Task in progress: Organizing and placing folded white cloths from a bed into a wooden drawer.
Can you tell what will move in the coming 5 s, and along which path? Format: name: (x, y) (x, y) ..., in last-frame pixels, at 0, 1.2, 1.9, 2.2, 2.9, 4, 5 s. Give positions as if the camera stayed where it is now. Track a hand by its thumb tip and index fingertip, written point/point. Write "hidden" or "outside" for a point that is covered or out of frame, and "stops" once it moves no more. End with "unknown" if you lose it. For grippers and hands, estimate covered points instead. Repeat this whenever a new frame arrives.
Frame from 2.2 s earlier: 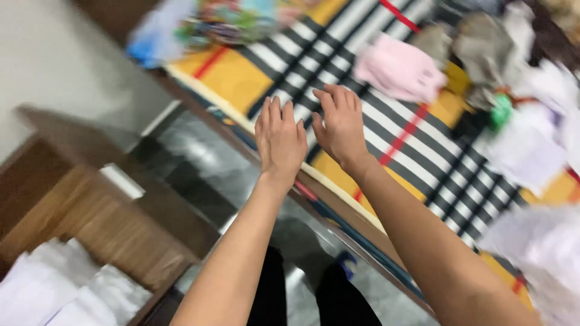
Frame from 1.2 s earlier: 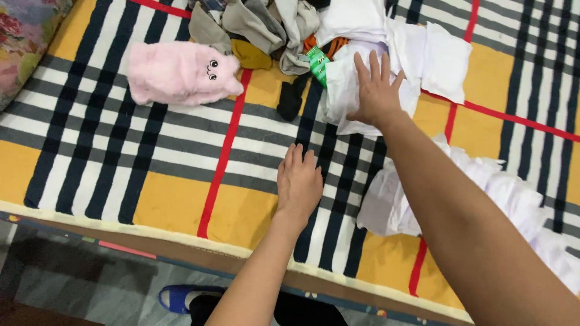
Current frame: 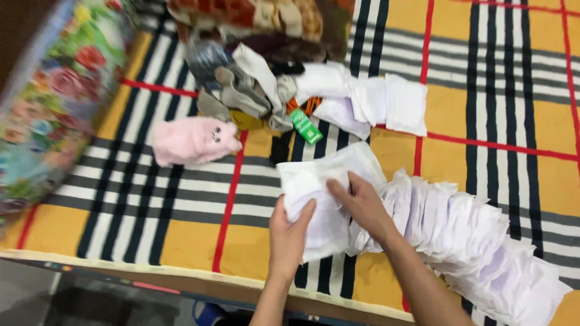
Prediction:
white folded cloth with lavender center: (317, 206) hidden hidden hidden hidden hidden outside

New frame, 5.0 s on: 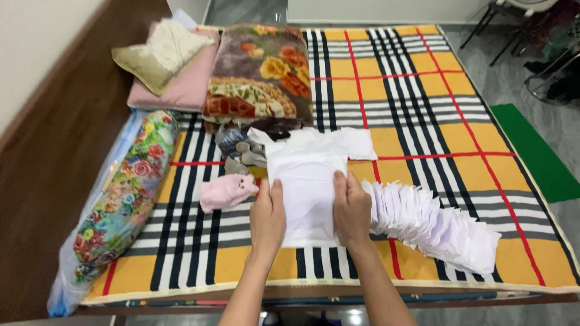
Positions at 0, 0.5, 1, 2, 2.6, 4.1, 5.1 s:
white folded cloth with lavender center: (307, 195) (290, 228) (285, 225) (290, 234) stops
white folded cloth with lavender center: hidden (334, 191) (334, 191) (325, 185) (290, 175) (332, 196) (350, 179)
left hand: (276, 182)/(280, 199) (272, 219)/(273, 227) (280, 218)/(276, 207) (299, 223)/(290, 220) (286, 177)/(275, 170) (331, 191)/(321, 164) (293, 164)/(302, 176)
right hand: (340, 174)/(335, 194) (305, 213)/(307, 225) (289, 230)/(285, 217) (327, 195)/(327, 199) (331, 181)/(329, 188) (360, 153)/(357, 154) (403, 150)/(383, 170)

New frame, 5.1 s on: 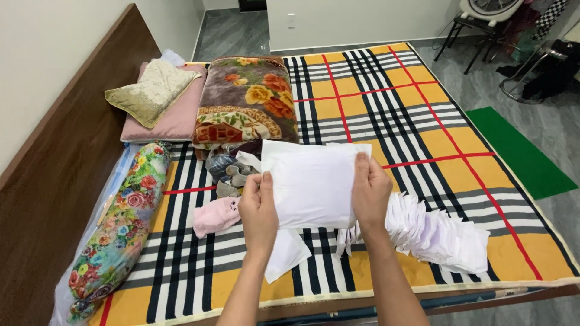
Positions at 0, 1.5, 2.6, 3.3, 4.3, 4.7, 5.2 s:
white folded cloth with lavender center: (314, 185) (267, 246) (269, 251) stops
plain white folded cloth: (329, 204) (329, 204) (318, 209) (300, 225) (295, 181) (294, 182) (303, 200)
left hand: (264, 177)/(274, 188) (244, 251)/(243, 252) (296, 218)/(296, 229) (287, 219)/(284, 216) (277, 195)/(264, 187) (255, 165)/(259, 157) (259, 166)/(261, 188)
right hand: (362, 156)/(349, 176) (285, 242)/(287, 240) (314, 212)/(322, 214) (318, 212)/(320, 221) (334, 172)/(340, 164) (323, 181)/(325, 160) (348, 163)/(329, 168)

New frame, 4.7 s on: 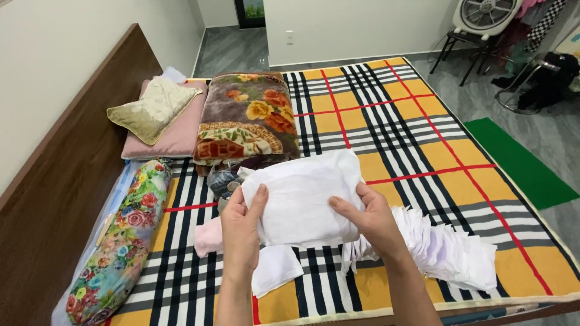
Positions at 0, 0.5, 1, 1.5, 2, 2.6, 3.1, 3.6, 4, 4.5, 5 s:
plain white folded cloth: (302, 201) (313, 219) (326, 223) (335, 214) (332, 215) (332, 253) (298, 291) (270, 265) stops
left hand: (264, 187)/(267, 179) (267, 188)/(269, 210) (269, 186)/(280, 195) (278, 165)/(313, 192) (301, 187)/(302, 187) (338, 234)/(328, 225) (267, 282)/(263, 300) (246, 262)/(247, 268) (271, 266)/(265, 253) (272, 261)/(266, 248) (301, 257)/(287, 243)
right hand: (332, 202)/(333, 179) (357, 183)/(338, 188) (385, 182)/(369, 214) (367, 179)/(350, 188) (377, 189)/(361, 193) (355, 202)/(351, 206) (319, 256)/(320, 261) (286, 243)/(289, 248) (276, 255)/(273, 245) (274, 256)/(269, 246) (307, 198)/(301, 168)

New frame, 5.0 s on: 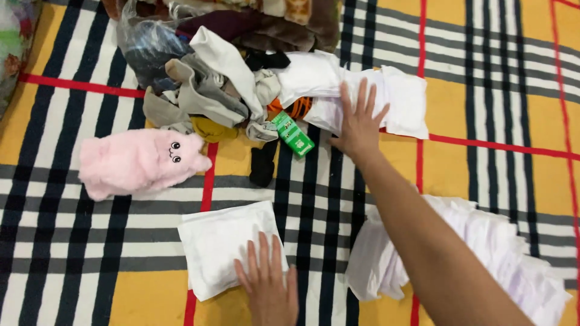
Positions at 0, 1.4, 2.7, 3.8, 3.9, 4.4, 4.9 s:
bunch of rumpled white cloths: hidden (409, 278) (355, 227) stops
small stack of white folded cloths: (362, 101) (378, 156) stops
left hand: (294, 267)/(274, 237) outside/(336, 300) unknown
right hand: (329, 144)/(343, 83) (428, 315)/(400, 287) outside unknown

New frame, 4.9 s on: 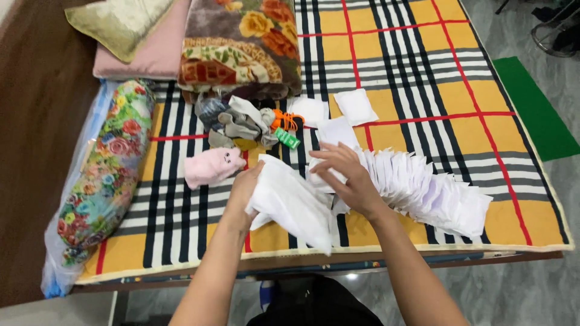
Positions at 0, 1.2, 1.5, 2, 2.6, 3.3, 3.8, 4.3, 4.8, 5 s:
creased white folded cloth: (290, 204) (262, 197) (264, 200) (264, 200) (264, 200) hidden hidden hidden hidden hidden
bunch of rumpled white cloths: (322, 179) (322, 179) (322, 179) (327, 174) (281, 184) (255, 193) (255, 194) (263, 201) stops
left hand: (274, 163)/(277, 175) (257, 204)/(252, 190) (265, 205)/(262, 191) (276, 195)/(270, 182) (274, 185)/(264, 177) (260, 194)/(256, 181) (258, 193)/(253, 185) (263, 185)/(262, 190) (293, 178)/(288, 167) (320, 193)/(317, 183)
right hand: (316, 173)/(310, 173) (267, 197)/(268, 181) (266, 201)/(261, 189) (328, 190)/(316, 165) (299, 196)/(300, 171) (268, 186)/(269, 172) (261, 192)/(261, 180) (260, 191)/(278, 198) (314, 165)/(339, 151) (320, 161)/(334, 137)

